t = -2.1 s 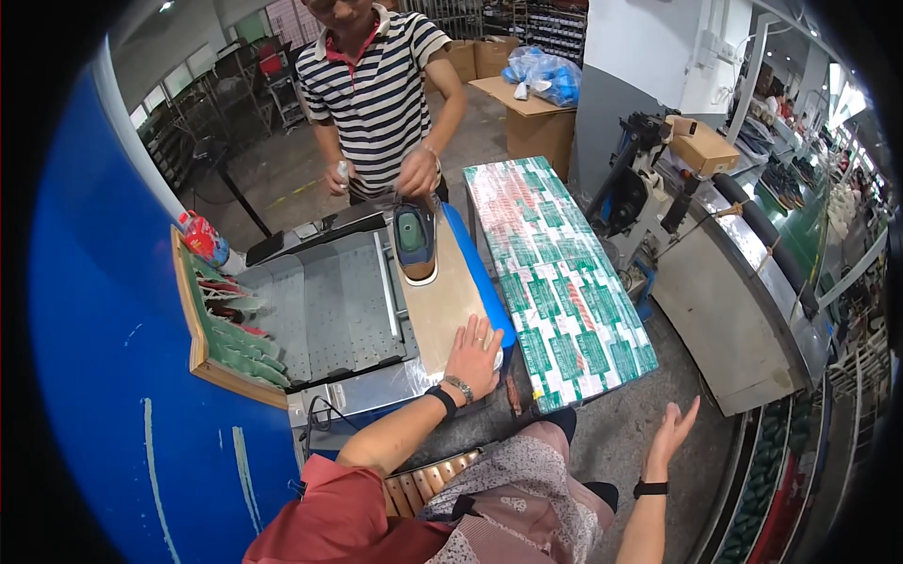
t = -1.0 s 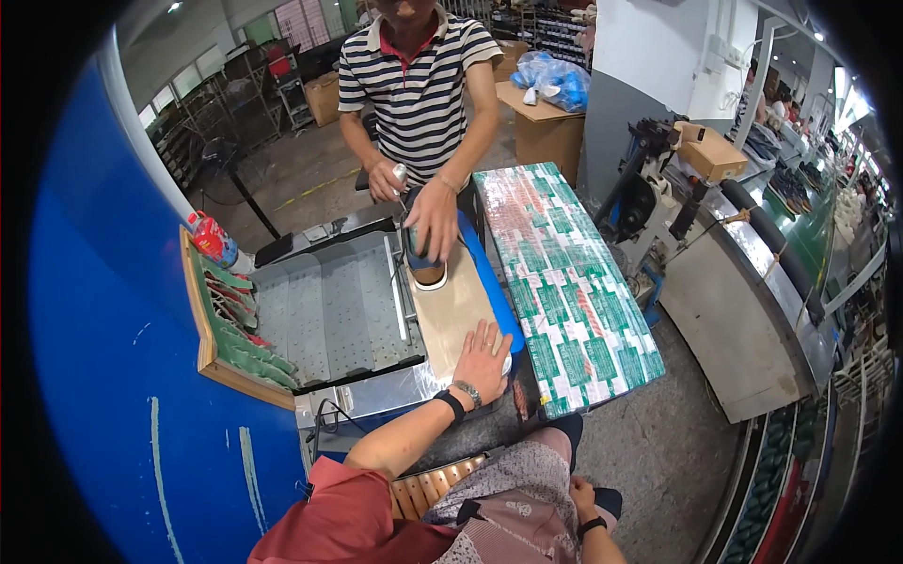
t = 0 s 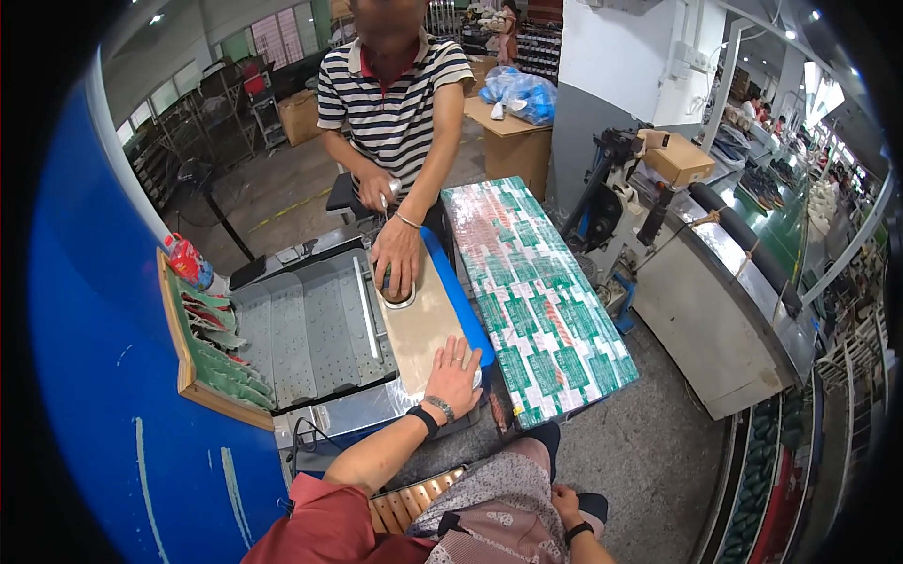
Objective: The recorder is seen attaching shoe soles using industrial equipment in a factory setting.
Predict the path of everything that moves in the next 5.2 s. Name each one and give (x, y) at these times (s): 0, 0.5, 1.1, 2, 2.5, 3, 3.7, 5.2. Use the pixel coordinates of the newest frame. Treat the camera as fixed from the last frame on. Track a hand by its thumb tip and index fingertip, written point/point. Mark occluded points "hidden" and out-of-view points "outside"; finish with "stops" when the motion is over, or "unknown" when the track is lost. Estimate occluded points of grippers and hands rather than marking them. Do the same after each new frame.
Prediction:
right hand: (550, 492)/(551, 488) (549, 492)/(549, 489) (550, 492)/(549, 488) (550, 492)/(549, 488) (551, 493)/(551, 488) (551, 490)/(553, 486) (568, 473)/(564, 470) (645, 399)/(685, 349)

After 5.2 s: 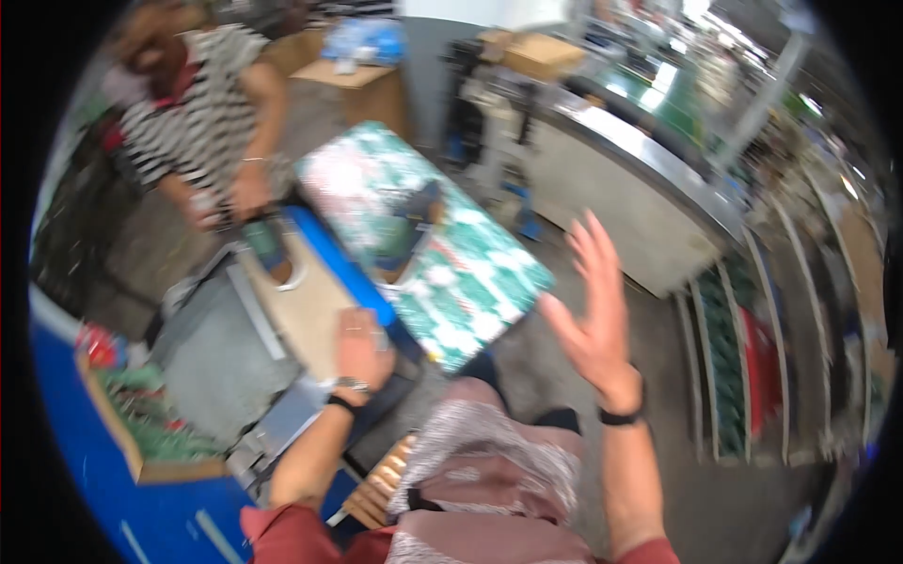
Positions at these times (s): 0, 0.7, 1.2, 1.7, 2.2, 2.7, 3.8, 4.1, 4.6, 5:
navy and brown sneaker: (408, 233) (408, 233) (415, 221) (424, 242) (459, 307) (453, 307) (603, 183) (604, 112) (564, 78) (560, 81)
green shoe last: (397, 237) (397, 237) (405, 245) (414, 254) (427, 317) hidden (547, 160) (567, 86) hidden hidden
left hand: (384, 347)/(369, 313) (390, 350)/(370, 311) (422, 255)/(384, 218) (426, 271)/(404, 270) (437, 339)/(422, 297) (451, 337)/(423, 293) (593, 183)/(598, 152) (600, 123)/(596, 91) (572, 106)/(545, 76) (571, 114)/(542, 95)
right hand: (554, 306)/(582, 237) (572, 432)/(581, 418) (570, 440)/(578, 427) (571, 438)/(581, 428) (571, 444)/(583, 429) (564, 442)/(567, 434) (595, 164)/(578, 178) (608, 99)/(586, 91) (564, 67)/(546, 40) (561, 71)/(538, 44)

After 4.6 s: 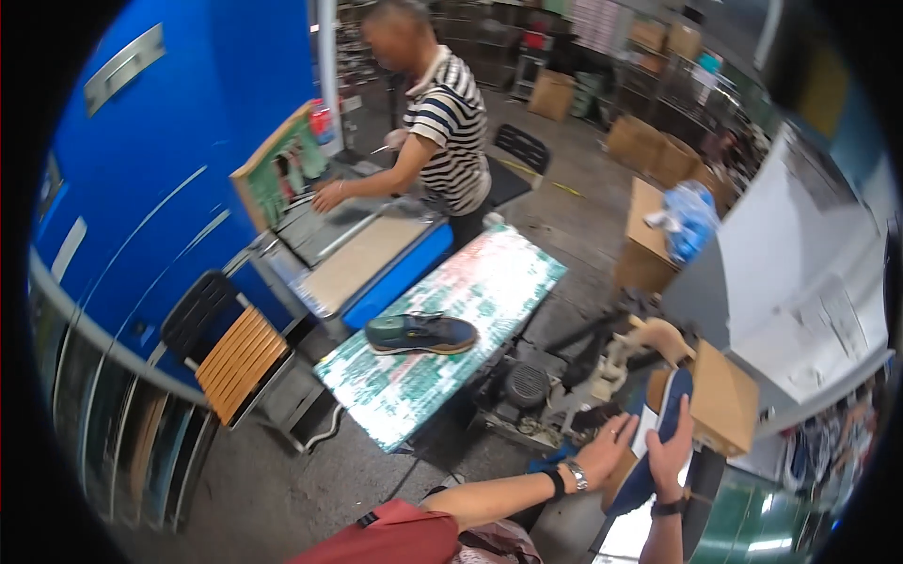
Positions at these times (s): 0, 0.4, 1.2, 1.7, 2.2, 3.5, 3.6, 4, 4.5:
navy and brown sneaker: (649, 440) (646, 437) (648, 447) (552, 511) (542, 518) (653, 527) stops
navy and brown sneaker: (420, 334) (420, 334) (420, 334) (420, 334) (420, 334) (434, 341) (439, 370) (604, 526) (647, 443)
green shoe last: hidden hidden hidden (625, 433) (673, 486) outside outside outside outside
green shoe last: (387, 326) (387, 326) (387, 326) (387, 326) hidden hidden hidden (566, 466) hidden
left hand: (610, 461)/(632, 415) (602, 464)/(614, 421) (629, 446)/(648, 471) (510, 516)/(518, 498) (528, 523)/(523, 487) (419, 361)/(409, 336) (435, 389)/(416, 367) (585, 512)/(615, 504) (617, 464)/(634, 423)
right hand: (655, 433)/(688, 394) (649, 432)/(675, 387) (647, 448)/(686, 412) (654, 461)/(629, 445) (674, 498)/(642, 476) outside outside (638, 510)/(604, 502) (659, 435)/(691, 410)

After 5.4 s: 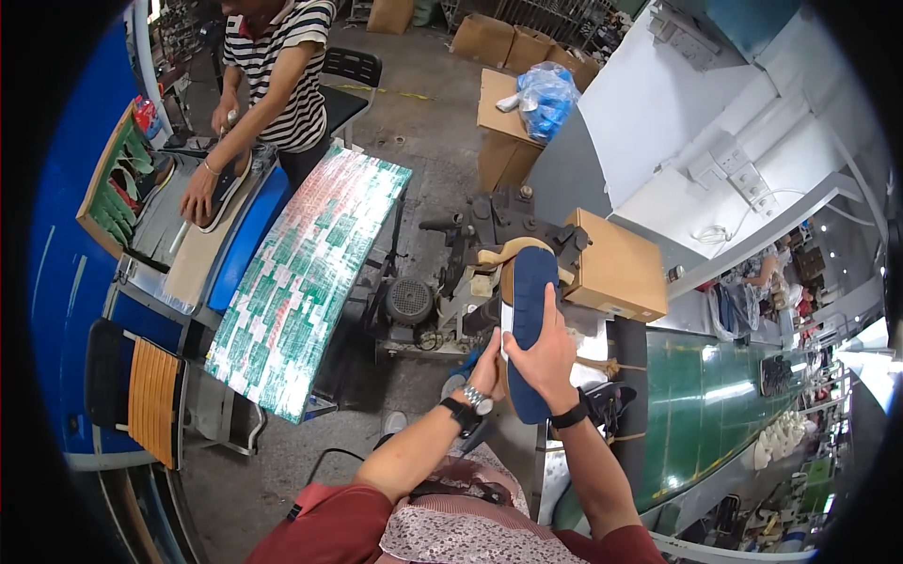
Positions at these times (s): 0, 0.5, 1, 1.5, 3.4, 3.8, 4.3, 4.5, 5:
navy and brown sneaker: (529, 331) (526, 352) (424, 446) (611, 435) (666, 390) stops
navy and brown sneaker: (222, 190) (222, 190) (222, 190) (222, 190) (222, 190) (222, 190) (222, 190) (222, 190) (267, 295)
green shoe last: (569, 508) (569, 508) (569, 508) (569, 508) (545, 557) outside hidden hidden hidden
green shoe last: hidden hidden (476, 308) (665, 459) (480, 535) outside hidden hidden hidden
green shoe last: (199, 192) (199, 192) hidden hidden hidden hidden hidden hidden (243, 294)
left hand: (496, 332)/(530, 343) (493, 347)/(524, 353) (401, 425)/(411, 425) (616, 434)/(619, 403) (538, 545)/(542, 538) outside outside (399, 538)/(408, 525) (288, 326)/(284, 293)
right hand: (509, 334)/(557, 283) (524, 371)/(577, 326) (521, 332)/(503, 305) (619, 483)/(656, 472) (523, 553)/(499, 556) outside outside outside (474, 545)/(481, 541)

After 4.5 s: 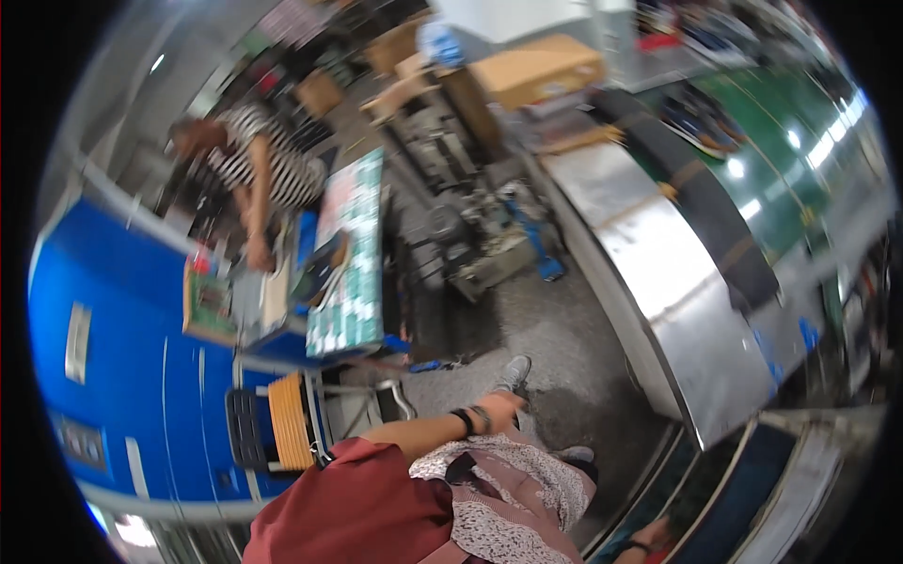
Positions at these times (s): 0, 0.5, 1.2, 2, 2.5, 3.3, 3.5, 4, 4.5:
navy and brown sneaker: (323, 271) (325, 269) (400, 249) (442, 123) (451, 127) (444, 131) (437, 162) (444, 247) (592, 158)
green shoe last: hidden (274, 274) (301, 209) (362, 106) (368, 106) (379, 106) (382, 106) (403, 55) (627, 168)
left hand: (515, 423)/(523, 405) (341, 276)/(325, 255) (377, 268)/(371, 243) (459, 170)/(429, 136) (485, 192)/(468, 179) (468, 171)/(498, 170) (441, 187)/(462, 194) (451, 270)/(423, 273) (595, 195)/(595, 176)
right hand: (669, 515)/(672, 519) (617, 406)/(627, 399) (528, 284)/(528, 299) (450, 114)/(455, 77) (450, 127)/(442, 89) (452, 146)/(456, 92) (519, 118)/(504, 129) (484, 105)/(446, 132) (684, 233)/(700, 240)

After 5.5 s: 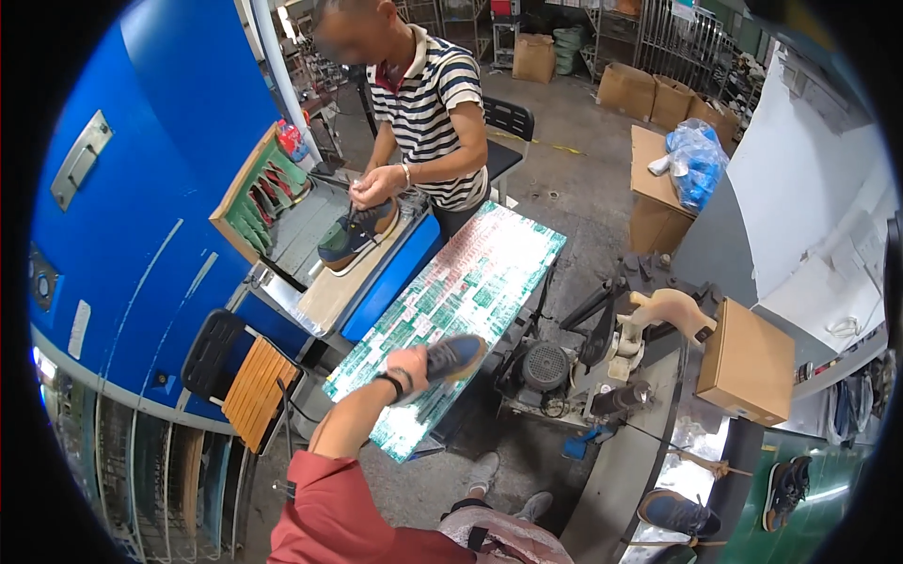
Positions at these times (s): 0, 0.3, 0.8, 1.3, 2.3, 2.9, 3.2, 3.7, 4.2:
navy and brown sneaker: (442, 362) (579, 507) (670, 452) (671, 437) (660, 445) (658, 436) (652, 469) (544, 538) (666, 550)
green shoe last: (473, 437) (505, 466) (662, 392) hidden hidden hidden hidden (635, 416) (737, 561)
left hand: (426, 381)/(418, 357) (537, 510)/(562, 485) (627, 486)/(650, 430) (646, 486)/(632, 423) (613, 442)/(624, 460) (637, 420)/(662, 432) (629, 457)/(652, 471) (523, 524)/(526, 497) (648, 552)/(674, 517)
right hand: outside (625, 508)/(590, 504) (688, 432)/(719, 398) (666, 420)/(706, 369) (645, 421)/(686, 374) (645, 438)/(694, 393) (657, 492)/(705, 452) (648, 428)/(621, 414) outside

